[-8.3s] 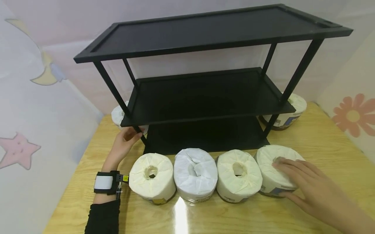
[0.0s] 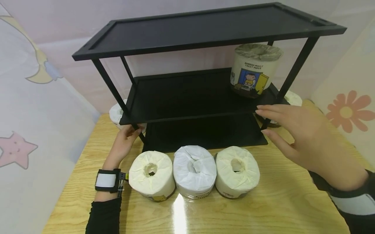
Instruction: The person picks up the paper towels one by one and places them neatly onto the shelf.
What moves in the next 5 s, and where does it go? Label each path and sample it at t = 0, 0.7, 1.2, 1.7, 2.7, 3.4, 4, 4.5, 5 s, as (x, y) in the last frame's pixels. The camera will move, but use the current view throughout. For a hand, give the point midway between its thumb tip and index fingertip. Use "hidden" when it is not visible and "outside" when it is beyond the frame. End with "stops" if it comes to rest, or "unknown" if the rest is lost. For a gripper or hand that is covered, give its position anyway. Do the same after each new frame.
cream wrapped paper roll: (237, 172) (237, 172) (237, 172) (236, 173) (236, 173) (236, 173) (236, 173) (239, 165) (239, 157)
right hand: (266, 122) (254, 160) (242, 176) (237, 182) (232, 181) (233, 183) (233, 183) (237, 177) (239, 171)

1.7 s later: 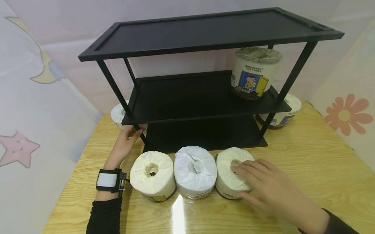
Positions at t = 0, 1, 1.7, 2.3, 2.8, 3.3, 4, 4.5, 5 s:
cream wrapped paper roll: (236, 173) (236, 173) (237, 173) (236, 173) (239, 166) (240, 157) (239, 149) (239, 138) (237, 126)
right hand: (237, 182) (232, 181) (233, 183) (234, 184) (237, 178) (239, 171) (241, 167) (240, 155) (238, 140)

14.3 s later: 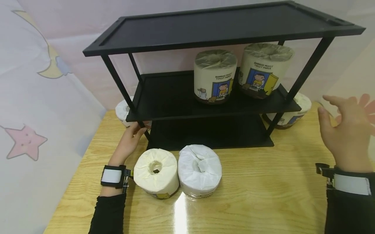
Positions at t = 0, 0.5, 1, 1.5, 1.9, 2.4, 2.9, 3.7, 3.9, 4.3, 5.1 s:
cream wrapped paper roll: (289, 112) (289, 112) (289, 112) (287, 112) (289, 112) (290, 111) (290, 111) (301, 117) (304, 121) (312, 136) (303, 142)
right hand: (330, 100) (316, 102) (303, 106) (295, 111) (294, 117) (290, 109) (293, 111) (307, 118) (310, 120) (325, 135) (309, 147)

